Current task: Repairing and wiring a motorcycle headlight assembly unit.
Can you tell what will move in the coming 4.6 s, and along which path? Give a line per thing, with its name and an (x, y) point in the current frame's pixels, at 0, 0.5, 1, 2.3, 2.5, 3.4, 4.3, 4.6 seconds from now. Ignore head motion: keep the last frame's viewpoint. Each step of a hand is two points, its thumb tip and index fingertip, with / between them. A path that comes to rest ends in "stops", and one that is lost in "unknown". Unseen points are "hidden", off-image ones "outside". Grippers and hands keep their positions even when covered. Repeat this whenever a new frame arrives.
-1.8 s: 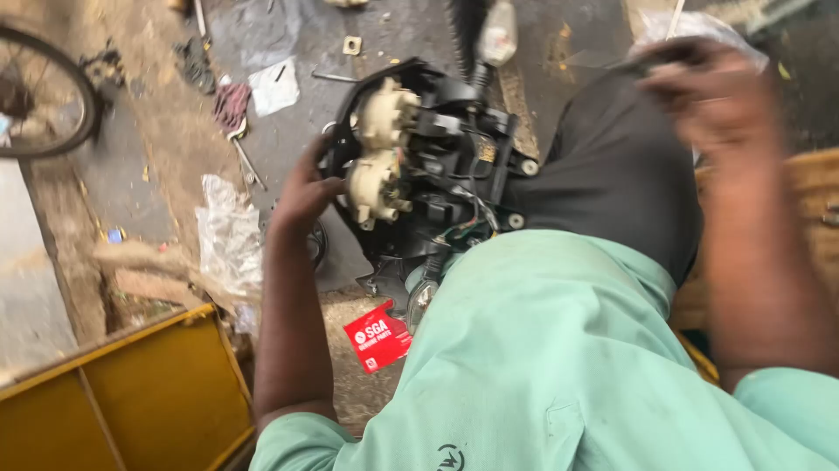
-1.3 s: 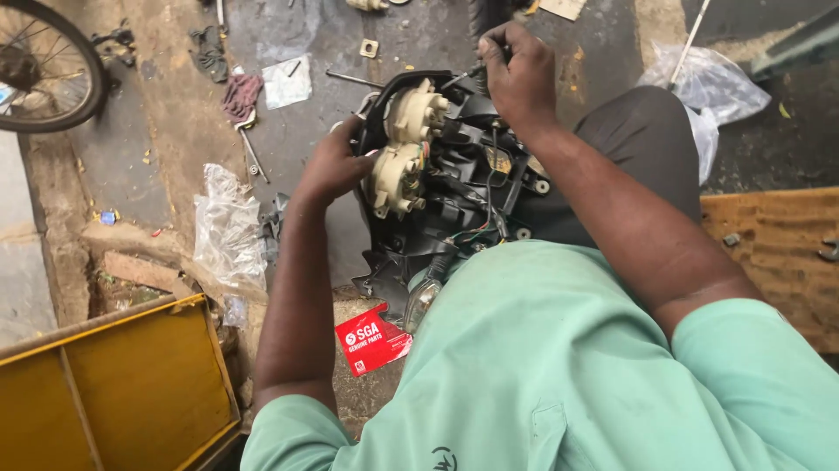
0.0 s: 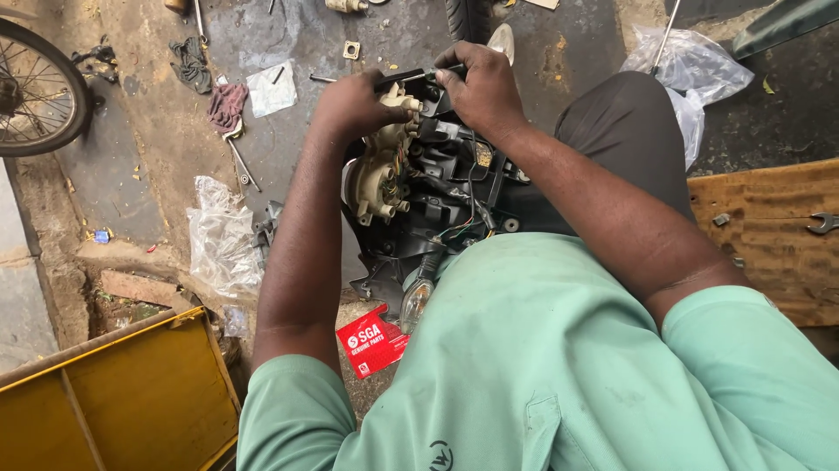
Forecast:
green-handled screwdriver: (443, 72) (436, 75) (422, 78) (429, 78) (418, 81) (425, 81) (434, 77) (428, 73)
right hand: (440, 72)/(441, 69) (436, 71)/(441, 72) (446, 73)/(457, 80) (433, 75)/(443, 93) (443, 86)/(440, 81) (433, 79)/(448, 77) (439, 82)/(450, 85) (423, 69)/(447, 70)

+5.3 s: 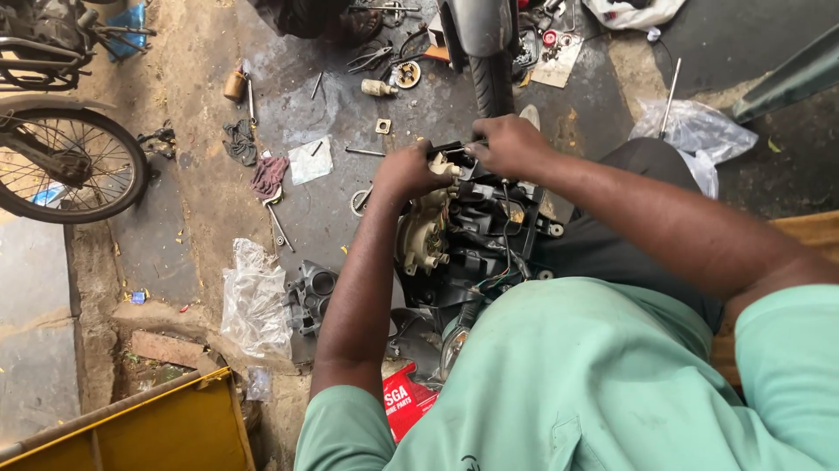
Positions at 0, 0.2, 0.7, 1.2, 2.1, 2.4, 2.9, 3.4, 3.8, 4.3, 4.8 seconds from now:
green-handled screwdriver: (471, 147) (471, 146) (474, 149) (475, 149) (475, 148) (482, 145) (486, 143) (465, 146) (462, 148) (471, 147) (501, 164)
left hand: (452, 179)/(426, 159) (452, 181)/(426, 155) (454, 182)/(427, 161) (453, 185)/(427, 163) (456, 187)/(430, 161) (455, 186)/(432, 160) (452, 186)/(450, 154) (454, 188)/(445, 150) (456, 185)/(433, 154) (456, 185)/(434, 155) (445, 208)/(425, 162)
right hand: (468, 148)/(478, 141) (465, 152)/(470, 141) (469, 149)/(477, 141) (475, 149)/(481, 138) (475, 147)/(485, 131) (476, 150)/(484, 139) (482, 147)/(491, 141) (452, 153)/(459, 158) (451, 156)/(456, 160) (463, 157)/(465, 162) unknown

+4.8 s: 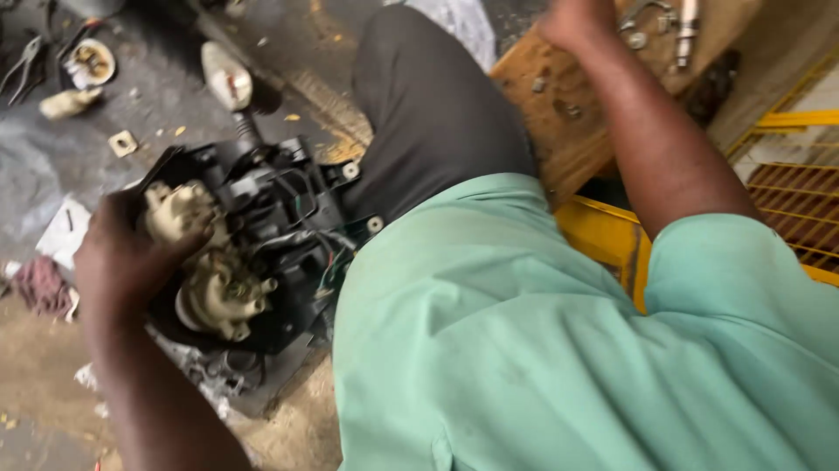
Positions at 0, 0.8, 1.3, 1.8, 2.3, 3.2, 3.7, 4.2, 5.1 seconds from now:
black motorcycle headlight assembly: (252, 249) (238, 243) (247, 260) (244, 253) (246, 256) (247, 258) (256, 261) stops
green-handled screwdriver: (231, 138) (307, 135) (275, 179) (276, 155) (160, 193) (177, 194) (226, 190) (219, 180) (220, 201)
left hand: (204, 235)/(136, 201) (186, 274)/(79, 248) (197, 246)/(134, 226) (197, 233)/(152, 206) (200, 232)/(149, 199) (204, 227)/(167, 197) (211, 221)/(183, 200) (215, 222)/(181, 191) (217, 224)/(186, 195)

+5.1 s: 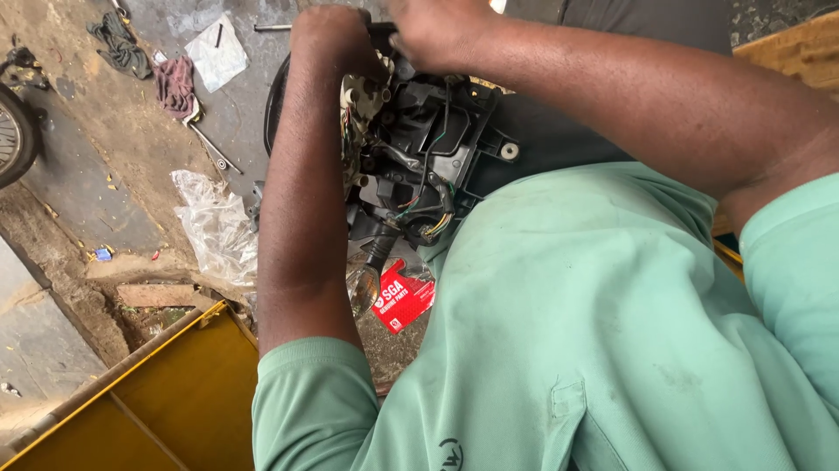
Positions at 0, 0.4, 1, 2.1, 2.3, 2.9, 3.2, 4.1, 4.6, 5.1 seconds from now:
green-handled screwdriver: (397, 52) (392, 43) (397, 38) (399, 46) (400, 33) outside (381, 23) (389, 35) stops
right hand: (399, 38)/(405, 24) (399, 46)/(377, 25) (403, 40)/(393, 36) (395, 32)/(403, 7) (411, 27)/outside (400, 2)/(420, 8) (382, 50)/(406, 44) (393, 62)/(388, 36) (399, 60)/(394, 36) (398, 62)/(382, 35)

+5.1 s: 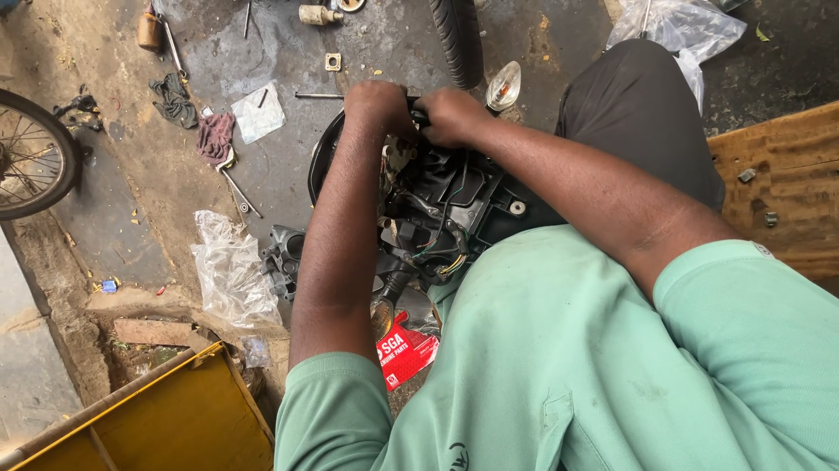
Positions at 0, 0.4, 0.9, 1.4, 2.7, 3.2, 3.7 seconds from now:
black motorcycle headlight assembly: (416, 196) (414, 197) (414, 198) (413, 196) (416, 217) (412, 212) (397, 183)
green-handled screwdriver: (419, 116) (420, 117) (419, 117) (416, 119) outside hidden hidden
left hand: (413, 141)/(396, 110) (410, 142)/(395, 113) (412, 143)/(397, 112) (406, 142)/(393, 117) (431, 161)/(406, 134) (397, 123)/(379, 129) (341, 132)/(329, 119)
right hand: (427, 133)/(415, 111) (429, 132)/(413, 108) (427, 136)/(417, 110) (428, 135)/(417, 110) outside unknown

